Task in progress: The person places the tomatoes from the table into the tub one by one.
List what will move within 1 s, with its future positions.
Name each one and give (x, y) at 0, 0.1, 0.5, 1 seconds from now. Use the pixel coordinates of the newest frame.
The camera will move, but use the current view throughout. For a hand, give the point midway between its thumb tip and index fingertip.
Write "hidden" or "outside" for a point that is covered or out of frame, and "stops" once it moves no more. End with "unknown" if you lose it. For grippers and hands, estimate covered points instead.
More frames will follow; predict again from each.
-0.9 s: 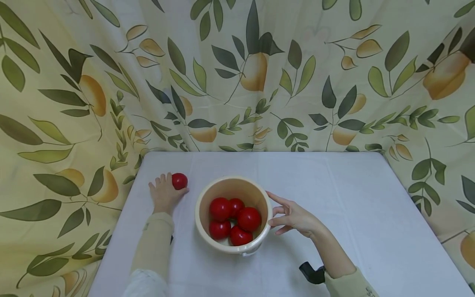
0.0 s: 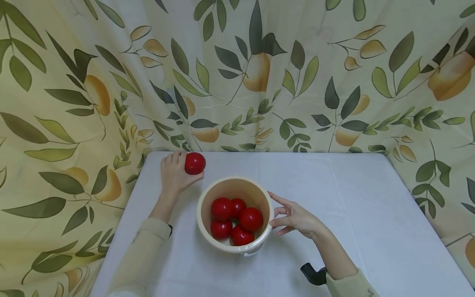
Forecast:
red tomato: (194, 163) (199, 163) (223, 192) (234, 221)
left hand: (203, 163) (208, 163) (233, 189) (244, 221)

